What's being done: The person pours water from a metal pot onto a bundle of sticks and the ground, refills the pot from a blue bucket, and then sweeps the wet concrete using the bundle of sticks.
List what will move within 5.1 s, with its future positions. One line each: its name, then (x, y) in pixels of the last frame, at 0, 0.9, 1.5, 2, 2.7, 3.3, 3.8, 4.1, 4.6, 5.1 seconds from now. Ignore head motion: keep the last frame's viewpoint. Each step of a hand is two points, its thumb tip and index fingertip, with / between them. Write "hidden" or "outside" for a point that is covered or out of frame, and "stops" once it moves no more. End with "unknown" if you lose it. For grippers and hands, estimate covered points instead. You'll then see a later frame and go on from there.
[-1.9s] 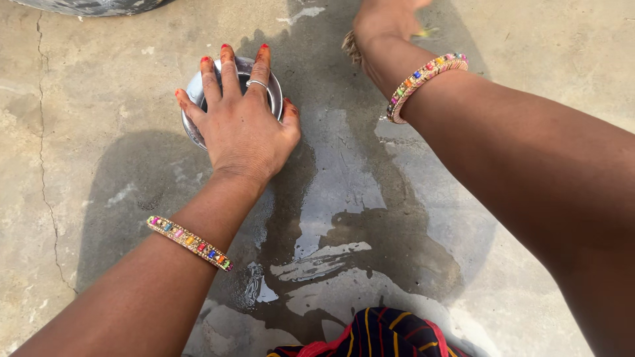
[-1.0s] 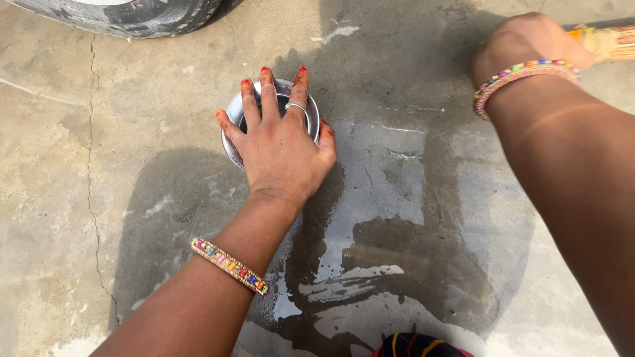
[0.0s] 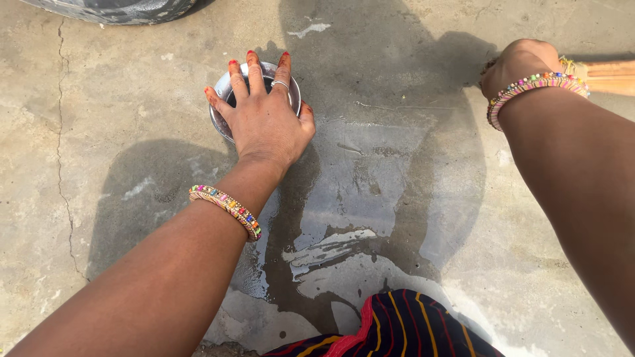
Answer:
shiny steel pot: (255, 101) (252, 101) (271, 120) (333, 93) (423, 130) (418, 123) (409, 134) (402, 133) stops
bundle of sticks (broom): (605, 77) (462, 7) outside (378, 100) outside outside (470, 99) (519, 108) (546, 121) (583, 125)
left hand: (302, 110)/(282, 57) (305, 122)/(279, 55) (286, 104)/(248, 119) (356, 100)/(326, 98) (426, 168)/(412, 152) (418, 159)/(409, 144) (406, 172)/(401, 156) (395, 173)/(391, 159) (399, 177)/(387, 164) (398, 178)/(384, 165)
right hand: (478, 52)/(489, 45) (418, 59)/(425, 66) (500, 96)/(526, 80) (388, 184)/(387, 140) (568, 211)/(610, 212) (594, 180)/(618, 153) (457, 142)/(479, 107) (513, 145)/(522, 113) (489, 157)/(526, 134) (549, 175)/(568, 149)

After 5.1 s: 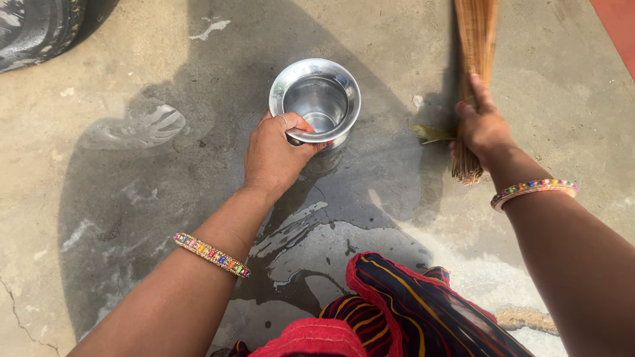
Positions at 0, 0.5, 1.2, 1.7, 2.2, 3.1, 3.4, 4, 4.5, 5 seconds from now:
shiny steel pot: (316, 103) (300, 106) (250, 67) (252, 63) (82, 106) (51, 166) (72, 162) (140, 241) (132, 215) (163, 249)
bundle of sticks (broom): (476, 55) (368, 30) (390, 20) (408, 15) (231, 27) (195, 193) (210, 166) (398, 206) (292, 159) (422, 198)
left hand: (327, 145)/(311, 137) (306, 146)/(298, 133) (263, 107)/(251, 96) (254, 91)/(228, 85) (107, 149)/(80, 143) (58, 202)/(45, 189) (81, 181)/(59, 172) (137, 288)/(123, 267) (131, 255)/(117, 232) (153, 291)/(143, 268)
right hand: (463, 107)/(472, 79) (371, 79)/(381, 46) outside (366, 66)/(395, 41) (260, 93)/(291, 69) (179, 193)/(188, 174) (202, 206)/(205, 180) (334, 229)/(361, 209) (297, 207)/(299, 180) (361, 225)/(387, 205)

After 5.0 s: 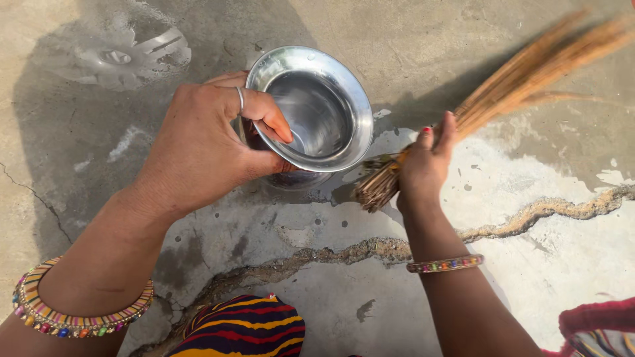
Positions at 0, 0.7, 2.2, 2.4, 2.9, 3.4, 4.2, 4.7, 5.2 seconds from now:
shiny steel pot: (308, 114) (316, 122) (274, 89) (281, 96) (288, 87) (277, 91) (258, 87) (291, 84) (281, 91)
bundle of sticks (broom): (491, 99) (580, 162) (389, 83) (489, 84) (355, 181) (506, 114) (513, 118) (349, 170) (443, 96)
left hand: (293, 162)/(286, 135) (302, 171)/(293, 141) (264, 131)/(251, 107) (263, 141)/(254, 115) (277, 139)/(264, 105) (268, 145)/(253, 112) (247, 136)/(233, 109) (278, 131)/(263, 102) (269, 140)/(254, 110)
right hand: (427, 133)/(448, 115) (524, 162)/(546, 153) (387, 114)/(385, 90) (446, 115)/(460, 95) (324, 120)/(323, 118) (451, 124)/(475, 110) (471, 130)/(493, 118) (326, 121)/(325, 107) (383, 139)/(406, 120)

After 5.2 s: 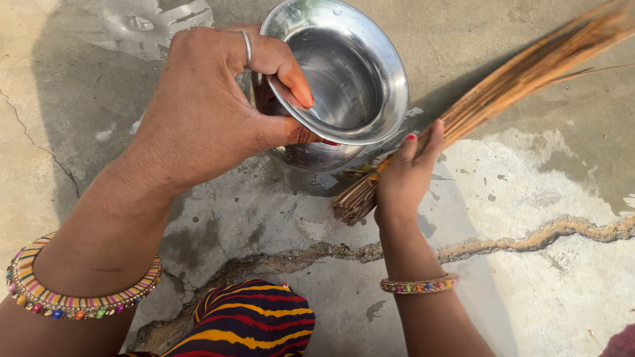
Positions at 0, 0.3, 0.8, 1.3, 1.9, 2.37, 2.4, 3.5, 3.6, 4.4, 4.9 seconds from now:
shiny steel pot: (331, 81) (333, 69) (337, 80) (336, 69) (353, 69) (389, 55) (393, 59) hidden hidden outside outside
bundle of sticks (broom): (481, 101) (334, 189) (528, 128) (400, 134) (578, 76) (446, 17) (448, 20) (441, 49) (439, 62) (48, 239) (310, 232)
left hand: (312, 132)/(301, 99) (316, 119)/(306, 90) (321, 134)/(311, 99) (326, 116)/(309, 83) (341, 128)/(322, 96) (396, 107)/(365, 79) (399, 105)/(369, 76) unknown
right hand: (411, 140)/(437, 122) (319, 136)/(319, 121) (464, 143)/(489, 129) (390, 94)/(391, 74) (520, 117)/(552, 95) (430, 58)/(436, 27) (426, 60)/(435, 27) (372, 152)/(394, 89) (377, 161)/(396, 92) (39, 298)/(36, 244) (307, 290)/(316, 246)

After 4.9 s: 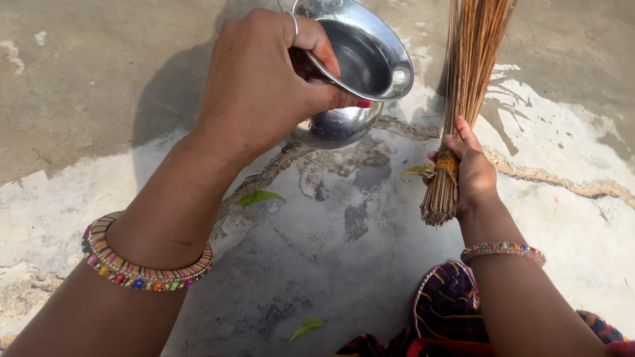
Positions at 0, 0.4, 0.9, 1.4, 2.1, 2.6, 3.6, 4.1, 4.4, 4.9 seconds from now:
shiny steel pot: (347, 69) (377, 80) (457, 110) outside outside outside outside outside outside outside
bundle of sticks (broom): (466, 89) (460, 90) (557, 138) (477, 85) outside outside outside (180, 4) (205, 22) (192, 20)
left hand: (359, 93)/(329, 73) (392, 87)/(356, 68) (452, 138)/(432, 111) outside unknown
right hand: (447, 138)/(453, 116) (422, 128)/(442, 109) (537, 172)/(544, 156) (537, 161)/(543, 131) (296, 99)/(294, 85) (290, 160)/(287, 105) outside (100, 110)/(100, 66) (132, 105)/(151, 58) (113, 148)/(136, 84)

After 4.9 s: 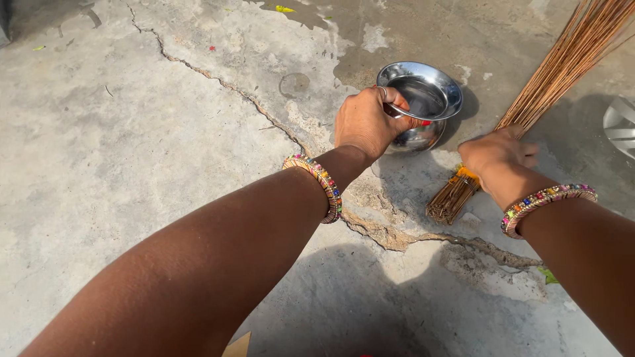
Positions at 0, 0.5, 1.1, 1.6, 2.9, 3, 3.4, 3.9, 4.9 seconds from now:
shiny steel pot: (418, 105) (372, 45) hidden outside outside outside outside outside outside
bundle of sticks (broom): (531, 104) (588, 91) (588, 91) (588, 91) (588, 91) (588, 91) hidden hidden hidden
left hand: (421, 125)/(404, 113) (357, 69)/(347, 52) outside outside outside outside outside outside outside
right hand: (466, 150)/(526, 125) (352, 84)/(367, 73) unknown

